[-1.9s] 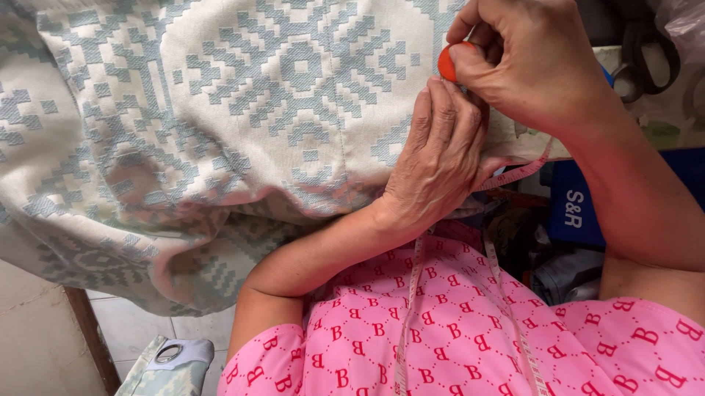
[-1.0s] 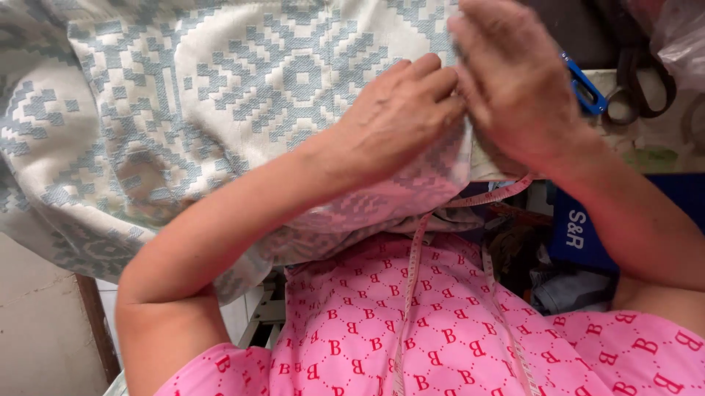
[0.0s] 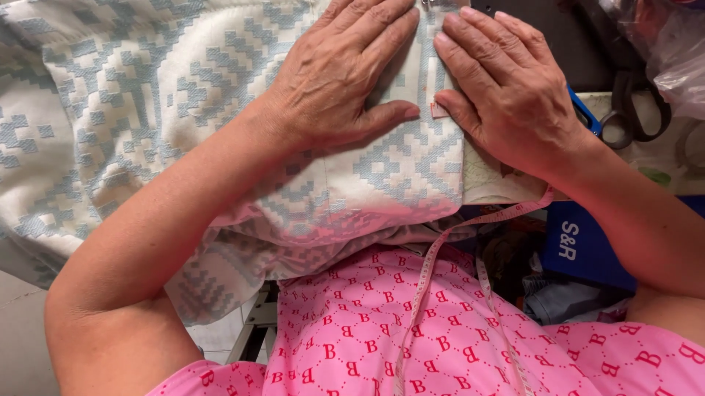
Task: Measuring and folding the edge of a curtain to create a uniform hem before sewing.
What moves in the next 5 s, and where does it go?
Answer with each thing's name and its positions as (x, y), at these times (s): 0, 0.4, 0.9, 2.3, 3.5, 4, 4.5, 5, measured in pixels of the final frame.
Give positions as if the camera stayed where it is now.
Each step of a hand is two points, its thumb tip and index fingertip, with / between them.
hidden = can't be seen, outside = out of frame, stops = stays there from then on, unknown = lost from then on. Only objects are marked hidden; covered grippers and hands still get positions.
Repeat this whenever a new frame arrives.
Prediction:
blue and white patterned curtain: (231, 105) (219, 88) (200, 91) (219, 98) (230, 167) (227, 150) (242, 147) (181, 155)
pink measuring tape: (509, 213) (520, 222) (499, 215) (503, 213) (362, 331) stops
left hand: (428, 112)/(415, 13) (427, 86)/outside (417, 66)/(392, 43) (421, 109)/(421, 60) unknown
right hand: (432, 91)/(437, 38) (440, 70)/(444, 14) (454, 80)/(475, 22) (454, 85)/(462, 79) (405, 208)/(414, 185) (391, 267)/(384, 253) (404, 238)/(402, 231) (419, 265)/(413, 257)

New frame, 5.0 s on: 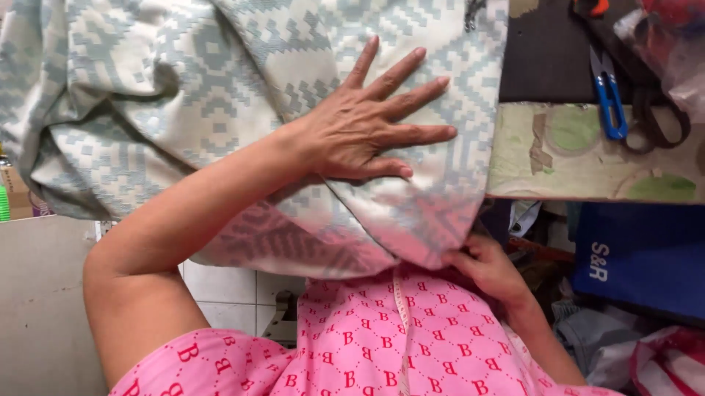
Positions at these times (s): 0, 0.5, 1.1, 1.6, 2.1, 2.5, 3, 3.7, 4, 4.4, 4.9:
blue and white patterned curtain: (259, 116) (321, 126) (321, 126) (326, 125) (331, 128) (332, 122) (332, 122) (315, 118) (308, 126) (301, 127) (299, 128)
pink measuring tape: (400, 297) (443, 281) (514, 204) (539, 194) (528, 189) (526, 187) (525, 187) (533, 180) (523, 182) (503, 185) (500, 183)
round orange tailor's chalk: hidden hidden hidden hidden hidden hidden hidden hidden hidden (496, 99) (473, 117)
left hand: (413, 177)/(456, 129) (502, 217)/(481, 194) (475, 136)/(488, 121) (494, 196)/(508, 135) (512, 201)/(498, 155) (506, 194)/(493, 149) (501, 191)/(494, 150) (472, 175)/(491, 150) (472, 176)/(487, 151) (472, 174)/(483, 153) (472, 171)/(474, 164)
right hand: (443, 255)/(437, 248) (508, 194)/(527, 173) (529, 157)/(527, 144) (543, 103)/(536, 106) (512, 124)/(514, 121) (514, 125)/(516, 125) (512, 128)/(512, 128) unknown

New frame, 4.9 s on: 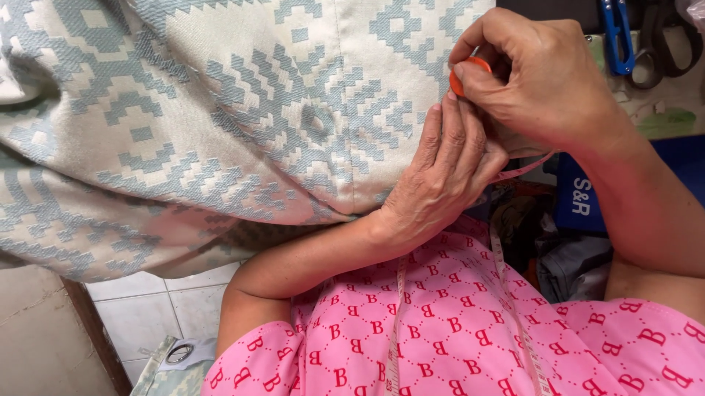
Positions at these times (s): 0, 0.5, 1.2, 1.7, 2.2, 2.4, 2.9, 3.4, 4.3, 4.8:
blue and white patterned curtain: (248, 132) (252, 126) (262, 102) (266, 71) (264, 49) (265, 41) (247, 54) (243, 113) (320, 181) (320, 181)
pink measuring tape: (520, 171) (520, 167) (488, 181) (474, 100) (529, 160) (540, 145) (545, 167) (530, 193) (488, 223) (537, 201)
round orange tailor's chalk: (468, 75) (467, 72) outside outside outside outside outside hidden hidden hidden
left hand: (476, 149)/(476, 139) (488, 152)/(487, 134) (454, 108)/(464, 111) (455, 102)/(453, 83) (461, 53)/(460, 28) (458, 35)/(453, 18) (457, 29)/(455, 3) unknown
right hand: (470, 69)/(460, 65) (465, 67)/(461, 62) (486, 103)/(483, 75) (486, 112)/(486, 89) (487, 52)/(491, 38) (485, 38)/(489, 22) (490, 23)/(492, 12) (494, 42)/(493, 31) (506, 159)/(521, 149) (542, 93)/(541, 105)

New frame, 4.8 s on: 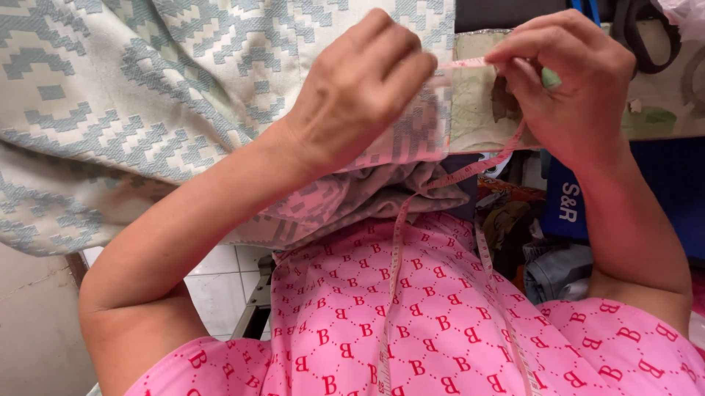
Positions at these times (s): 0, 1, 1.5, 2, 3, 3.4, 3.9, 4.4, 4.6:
blue and white patterned curtain: (226, 110) (241, 111) (213, 121) (200, 128) (197, 118) (207, 84) (211, 54) (198, 67) (193, 46)
pink measuring tape: (485, 166) (498, 164) (500, 167) (477, 170) (474, 165) (449, 156) (441, 145) (466, 167) (470, 149)
round orange tailor's chalk: hidden hidden hidden (479, 10) outside outside stops
left hand: (414, 55)/(417, 63) (477, 159)/(445, 84) (491, 162)/(448, 86) (486, 154)/(443, 85) (471, 170)/(442, 84) (392, 102)/(409, 74) (386, 98)/(394, 81) (386, 85)/(391, 66) (387, 58)/(391, 40)
right hand: (495, 47)/(492, 58) (510, 54)/(492, 66) unknown

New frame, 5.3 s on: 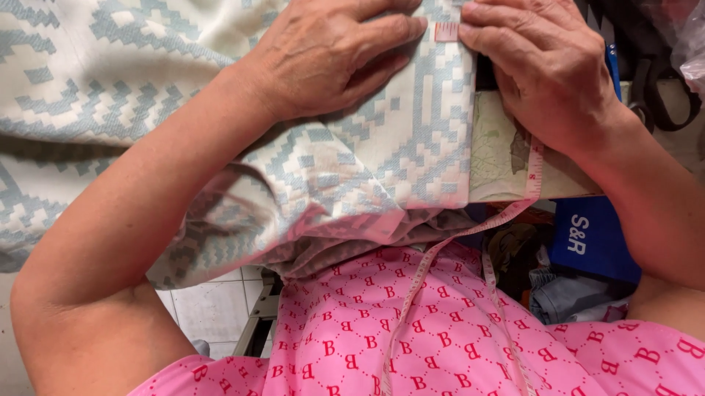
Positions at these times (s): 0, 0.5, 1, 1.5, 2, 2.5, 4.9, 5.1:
blue and white patterned curtain: (187, 72) (254, 162) (207, 181) (245, 231) (241, 184) (242, 207) (240, 190) (244, 192)
pink measuring tape: (512, 210) (386, 295) (387, 356) (390, 307) (406, 305) (498, 316) (473, 280) (465, 288)
left hand: (410, 51)/(416, 33) (295, 233)/(342, 156) (315, 248)/(292, 228) (336, 180)/(334, 98) (456, 240)/(494, 132) (457, 275)/(478, 240) (479, 234)/(447, 180) (478, 232)/(448, 179)
right hand: (481, 34)/(461, 36) (495, 228)/(481, 227) (425, 220)/(422, 216) (433, 248)/(427, 250) (445, 254)/(430, 253) (489, 141)/(486, 142) unknown

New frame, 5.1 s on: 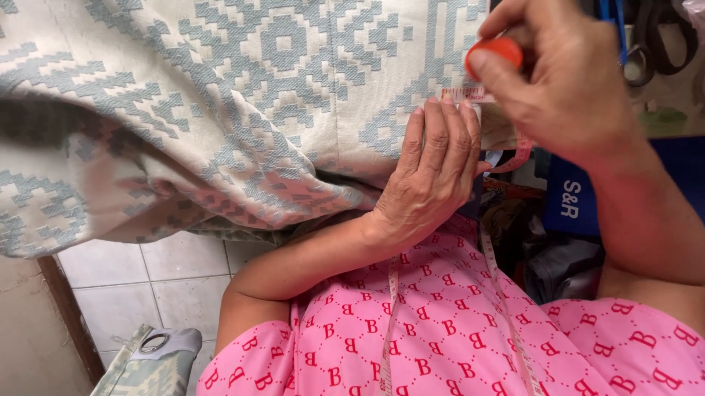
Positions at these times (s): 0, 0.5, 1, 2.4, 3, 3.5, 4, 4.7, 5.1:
blue and white patterned curtain: (242, 121) (236, 125) (233, 109) (244, 75) (230, 17) (258, 40) (248, 63) (175, 61) (240, 106)
pink measuring tape: (518, 160) (512, 161) (525, 142) (465, 132) (509, 118) (497, 60) (501, 68) (428, 195) (396, 199)
round orange tailor's chalk: (493, 57) (469, 73) hidden outside stops
left hand: (496, 159)/(466, 101) (475, 153)/(462, 107) (489, 167)/(468, 111) (427, 103)/(432, 90) (426, 28)/(428, 14) outside outside (225, 175)/(225, 155) (287, 15)/outside
right hand: (476, 48)/(484, 35) (461, 72)/(458, 55) outside (475, 118)/(458, 87) (470, 44)/(454, 19) outside outside (519, 183)/(488, 172) (458, 164)/(434, 152)

